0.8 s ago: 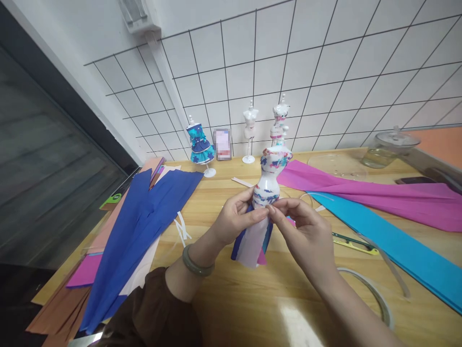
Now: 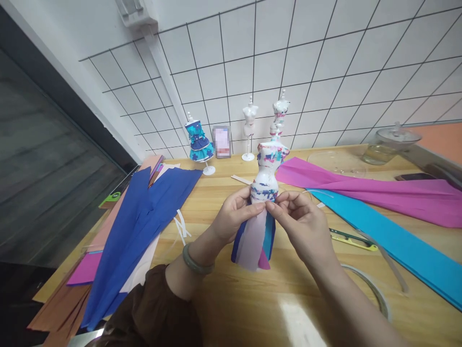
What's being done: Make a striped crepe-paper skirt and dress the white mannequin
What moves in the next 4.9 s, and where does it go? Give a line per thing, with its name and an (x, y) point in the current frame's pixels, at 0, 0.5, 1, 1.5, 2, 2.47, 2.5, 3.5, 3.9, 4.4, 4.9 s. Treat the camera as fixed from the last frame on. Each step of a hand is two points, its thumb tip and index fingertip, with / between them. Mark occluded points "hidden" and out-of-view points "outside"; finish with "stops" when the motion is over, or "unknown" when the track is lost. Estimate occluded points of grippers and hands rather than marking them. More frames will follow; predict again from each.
white mini mannequin with striped paper skirt: (262, 201) (261, 200) (241, 192) (234, 190) (223, 184) (215, 178) stops
left hand: (267, 205)/(271, 193) (265, 203)/(270, 194) (241, 181)/(246, 179) (236, 177)/(236, 175) (221, 170)/(222, 171) (213, 167)/(214, 166) (212, 167)/(213, 165) (216, 171)/(215, 165) (210, 170)/(208, 161) (210, 171)/(208, 162) (210, 171)/(212, 169)
right hand: (268, 203)/(277, 202) (268, 203)/(276, 201) (257, 211)/(256, 216) (242, 239)/(252, 257) (251, 225)/(247, 226) (261, 206)/(262, 205) (260, 205)/(261, 204) (260, 208)/(263, 204) (262, 203)/(262, 203) (259, 207)/(259, 194) (249, 216)/(256, 192)

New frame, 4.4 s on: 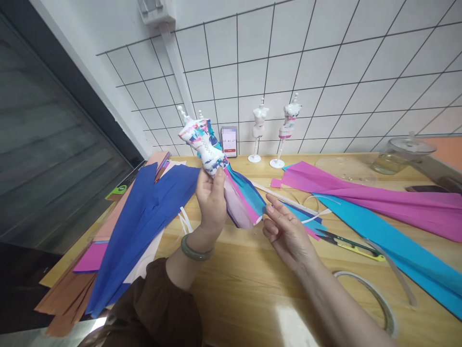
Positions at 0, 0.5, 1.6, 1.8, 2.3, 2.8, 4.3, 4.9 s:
white mini mannequin with striped paper skirt: (224, 175) (226, 176) (222, 176) (223, 177) (223, 178) (225, 181) (271, 206) (271, 207)
left hand: (222, 169)/(219, 160) (221, 169)/(223, 168) (219, 167)/(222, 168) (218, 166)/(222, 167) (219, 167)/(224, 168) (219, 168)/(223, 167) (276, 197)/(286, 191) (271, 195)/(283, 190)
right hand: (267, 208)/(267, 196) (257, 216)/(263, 193) (256, 216)/(264, 193) (252, 220)/(264, 193) (250, 222)/(261, 196) (246, 223)/(260, 197) (277, 204)/(280, 185) (274, 205)/(273, 193)

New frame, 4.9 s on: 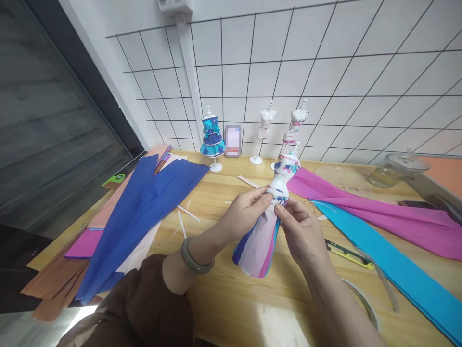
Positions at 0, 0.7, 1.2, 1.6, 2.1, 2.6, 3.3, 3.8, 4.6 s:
white mini mannequin with striped paper skirt: (273, 208) (292, 230) (273, 217) (263, 212) (267, 214) (262, 212) (231, 193) (233, 191) (236, 192)
left hand: (275, 196)/(287, 192) (276, 196)/(276, 185) (274, 194)/(266, 195) (269, 194)/(256, 191) (271, 194)/(263, 193) (270, 200)/(267, 194) (236, 180)/(230, 174) (239, 181)/(232, 175) (242, 182)/(235, 178)
right hand: (276, 206)/(276, 195) (285, 209)/(277, 205) (271, 209)/(264, 204) (268, 211)/(263, 209) (273, 207)/(264, 209) (272, 205)/(262, 200) (248, 230)/(250, 232) (240, 230)/(246, 238) (243, 229)/(247, 239)

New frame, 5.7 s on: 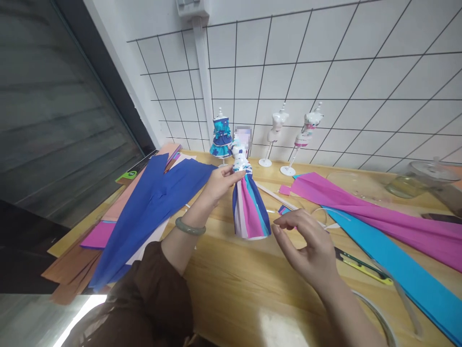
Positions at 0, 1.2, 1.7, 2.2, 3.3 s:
white mini mannequin with striped paper skirt: (246, 187) (242, 187) (243, 188) (243, 191) (281, 217)
left hand: (247, 172)/(248, 170) (241, 171)/(243, 172) (244, 172)/(246, 172) (245, 174)/(246, 174) (277, 190)/(279, 204)
right hand: (277, 229)/(277, 230) (270, 231)/(264, 229) (269, 231)/(262, 226) (268, 237)/(260, 230) (287, 208)/(276, 209)

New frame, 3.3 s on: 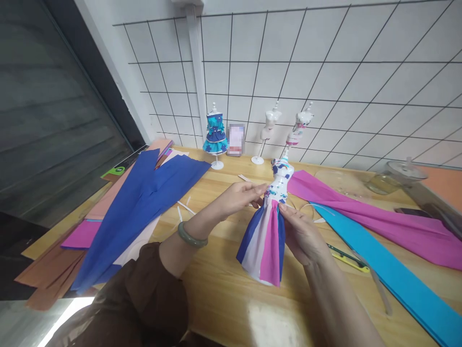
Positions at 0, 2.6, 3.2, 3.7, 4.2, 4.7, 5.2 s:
white mini mannequin with striped paper skirt: (272, 212) (304, 215) (313, 208) (316, 199) (280, 213) (278, 210) (278, 209)
left hand: (269, 186)/(271, 200) (292, 244)/(305, 225) (272, 224)/(294, 214) (248, 216)/(259, 210) (286, 215)/(283, 215) (280, 208)/(283, 210) (283, 208)/(285, 210)
right hand: (278, 204)/(267, 205) (307, 197)/(294, 197) (326, 193)/(313, 192) (325, 197)/(316, 199) (283, 208)/(276, 206) (292, 205)/(279, 209) (285, 207)/(281, 202)

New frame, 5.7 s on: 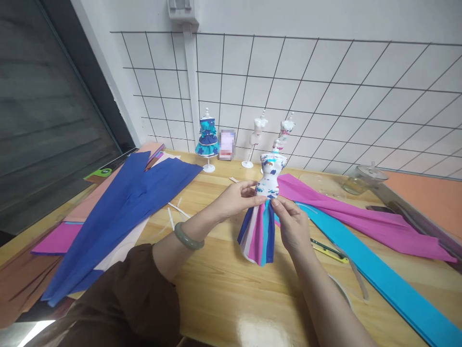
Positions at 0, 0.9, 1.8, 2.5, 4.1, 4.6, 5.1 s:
white mini mannequin with striped paper skirt: (265, 202) (252, 192) (235, 165) stops
left hand: (271, 201)/(272, 190) (257, 192)/(256, 181) (240, 165)/(236, 154) (237, 167)/(232, 153) (216, 173)/(213, 187) (244, 236)/(248, 229) (273, 316)/(276, 276)
right hand: (271, 202)/(268, 197) (270, 200)/(258, 196) (219, 234)/(217, 247) (219, 233)/(221, 248) (221, 229)/(233, 247) unknown

